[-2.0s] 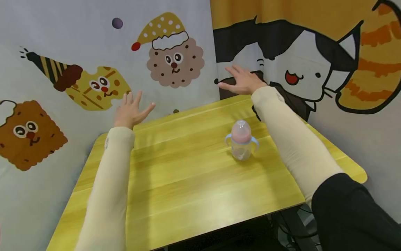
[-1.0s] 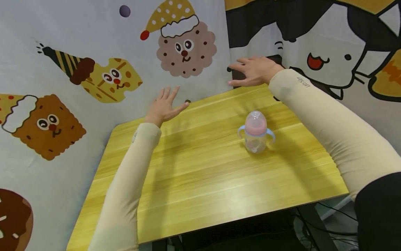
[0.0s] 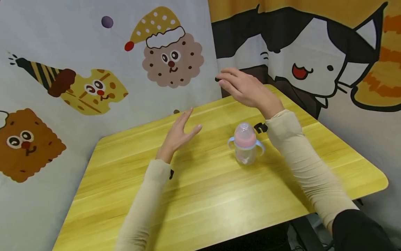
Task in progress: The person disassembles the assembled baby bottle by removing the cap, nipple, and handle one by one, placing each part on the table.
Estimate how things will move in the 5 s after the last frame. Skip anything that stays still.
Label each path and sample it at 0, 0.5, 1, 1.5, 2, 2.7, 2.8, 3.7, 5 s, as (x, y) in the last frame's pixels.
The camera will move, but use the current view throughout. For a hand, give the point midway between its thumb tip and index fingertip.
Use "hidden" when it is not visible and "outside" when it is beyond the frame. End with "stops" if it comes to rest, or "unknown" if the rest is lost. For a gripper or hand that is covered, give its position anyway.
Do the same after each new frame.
clear baby bottle with pink collar and blue handles: (246, 149) (246, 149) (246, 149) (243, 148) (241, 149) (222, 132) (215, 127) (195, 119) (189, 121)
clear dome-shaped bottle cap: (244, 132) (244, 132) (244, 132) (242, 132) (238, 133) (222, 114) (213, 108) (198, 101) (199, 105)
left hand: (197, 118) (224, 137) (239, 145) (242, 146) (240, 148) (221, 132) (216, 127) (195, 122) (190, 124)
right hand: (220, 81) (227, 78) (227, 91) (227, 90) (219, 90) (212, 98) (213, 98) (209, 99) (197, 101)

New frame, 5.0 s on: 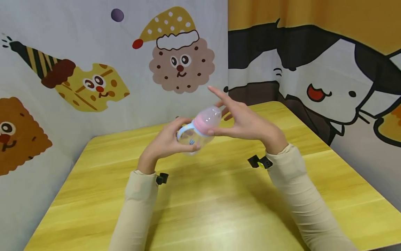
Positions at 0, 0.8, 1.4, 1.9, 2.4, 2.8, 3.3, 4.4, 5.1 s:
clear baby bottle with pink collar and blue handles: (197, 132) (197, 130) (202, 127) (201, 128) (200, 123) (206, 117) (205, 120) (204, 125) (206, 125)
clear dome-shaped bottle cap: (211, 116) (219, 113) (223, 108) (222, 108) (226, 104) (233, 99) (229, 101) stops
left hand: (199, 137) (201, 132) (204, 135) (203, 140) (201, 134) (194, 128) (202, 128) (203, 134) (205, 132)
right hand: (210, 112) (210, 115) (215, 110) (214, 110) (218, 107) (225, 101) (223, 104) (218, 107) (221, 107)

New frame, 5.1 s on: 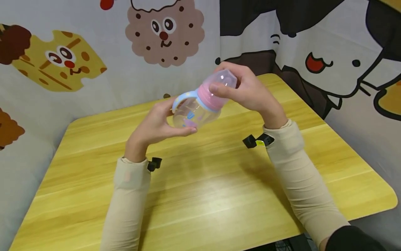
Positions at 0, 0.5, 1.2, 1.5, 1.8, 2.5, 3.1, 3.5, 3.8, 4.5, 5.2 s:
clear baby bottle with pink collar and blue handles: (195, 109) (193, 107) (185, 104) (185, 105) (185, 104) (181, 104) (180, 105) (178, 103) (173, 100) (173, 97) (170, 95)
clear dome-shaped bottle cap: (224, 81) (225, 73) (226, 72) (226, 73) (228, 74) (227, 75) (232, 75) (230, 77) (227, 80) (225, 91) (226, 98)
left hand: (195, 117) (191, 115) (184, 113) (183, 114) (181, 116) (177, 113) (175, 111) (173, 110) (169, 109) (169, 107) (163, 104)
right hand: (212, 86) (219, 76) (222, 75) (223, 76) (225, 76) (224, 78) (228, 77) (226, 79) (223, 81) (222, 90) (224, 98)

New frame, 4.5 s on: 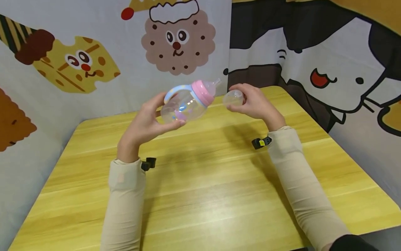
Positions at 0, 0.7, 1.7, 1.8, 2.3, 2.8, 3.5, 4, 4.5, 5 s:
clear baby bottle with pink collar and blue handles: (187, 102) (184, 100) (180, 99) (179, 99) (179, 100) stops
clear dome-shaped bottle cap: (234, 99) (233, 106) (233, 114) stops
left hand: (182, 112) (177, 108) (174, 105) stops
right hand: (231, 98) (231, 106) (231, 111) (231, 112) (231, 112) (232, 110) stops

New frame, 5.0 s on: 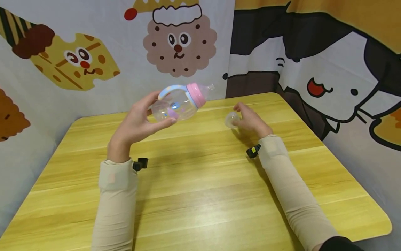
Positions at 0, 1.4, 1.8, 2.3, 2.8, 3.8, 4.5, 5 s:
clear baby bottle with pink collar and blue handles: (179, 103) (175, 105) (174, 104) (175, 104) (175, 104) (181, 107) (183, 108) (185, 110)
right hand: (234, 115) (234, 116) (234, 116) (234, 116) (235, 113) (217, 103) (210, 107) (210, 108)

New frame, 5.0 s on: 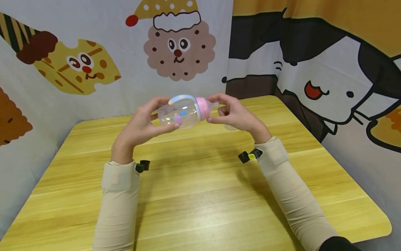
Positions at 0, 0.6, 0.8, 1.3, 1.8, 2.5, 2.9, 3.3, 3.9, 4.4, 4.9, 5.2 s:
clear baby bottle with pink collar and blue handles: (185, 112) (187, 116) (187, 117) (188, 120) (191, 121) (194, 123) stops
left hand: (175, 116) (181, 123) (184, 126) (187, 127) (190, 128) (195, 129) stops

